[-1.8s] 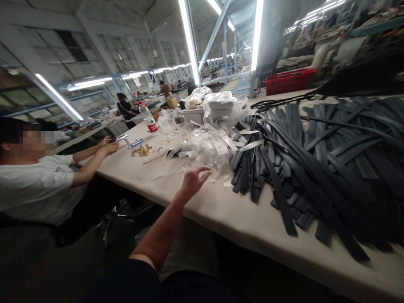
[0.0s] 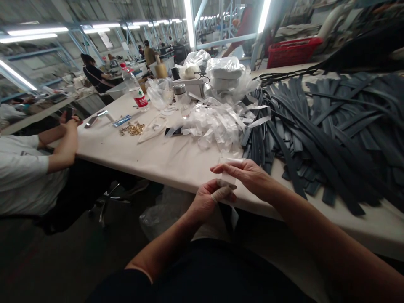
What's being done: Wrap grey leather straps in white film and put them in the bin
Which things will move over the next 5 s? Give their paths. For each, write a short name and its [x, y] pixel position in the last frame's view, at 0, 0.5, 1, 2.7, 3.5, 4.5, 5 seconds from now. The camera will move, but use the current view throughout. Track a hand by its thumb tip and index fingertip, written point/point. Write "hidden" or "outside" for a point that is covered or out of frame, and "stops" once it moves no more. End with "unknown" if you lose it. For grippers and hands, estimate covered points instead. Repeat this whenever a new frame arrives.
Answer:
translucent white film sleeve: [229, 185] [228, 194] [231, 195] [232, 164] [224, 167] [228, 166] [233, 166]
grey leather strap: hidden hidden hidden [309, 251] [256, 258] [290, 222] [275, 214]
left hand: [230, 187]/[234, 187] [220, 216]/[223, 209] [230, 233]/[230, 239] [284, 182]/[279, 184] [245, 178]/[249, 181] [256, 185]/[254, 189] [280, 211]/[280, 211]
right hand: [221, 166]/[214, 173] [234, 153]/[226, 161] [233, 153]/[224, 165] unknown

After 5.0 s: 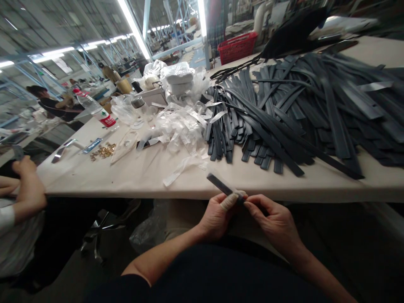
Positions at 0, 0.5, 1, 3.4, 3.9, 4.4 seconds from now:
translucent white film sleeve: [193, 163] [192, 176] [175, 183] [144, 197] [128, 213] [156, 226]
grey leather strap: [235, 195] [235, 209] [212, 198] [193, 206] [182, 222] [189, 227]
left hand: [234, 192]/[239, 191] [221, 193]/[222, 193] [204, 194]/[205, 193] [169, 212]/[172, 213] [151, 226]/[151, 224] [163, 224]/[163, 223]
right hand: [246, 203]/[247, 208] [239, 213]/[236, 221] [228, 215]/[228, 223] unknown

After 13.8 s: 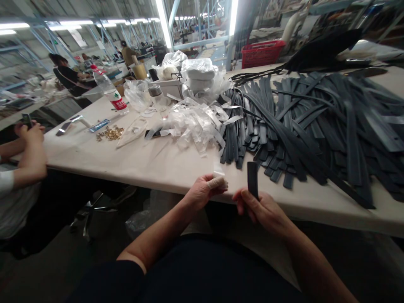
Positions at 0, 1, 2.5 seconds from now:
grey leather strap: [253, 187] [242, 208] [226, 206]
translucent white film sleeve: [218, 168] [227, 173] [206, 160]
left hand: [225, 178]/[224, 182] [233, 177]/[233, 183] [235, 216]/[234, 214]
right hand: [240, 190]/[232, 201] [234, 215]/[234, 233] [239, 226]/[239, 240]

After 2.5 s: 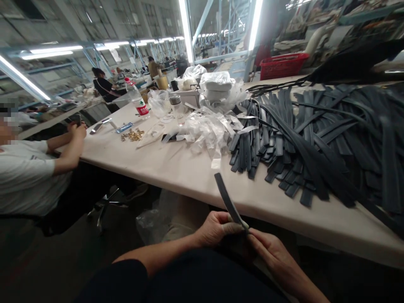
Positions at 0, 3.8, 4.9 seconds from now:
grey leather strap: [235, 215] [225, 190] [323, 239]
translucent white film sleeve: [218, 167] [303, 260] [312, 243]
left hand: [244, 226]/[244, 224] [227, 200]/[230, 194] [319, 252]/[311, 258]
right hand: [248, 237]/[247, 253] [340, 271]/[311, 253] [366, 233]/[339, 226]

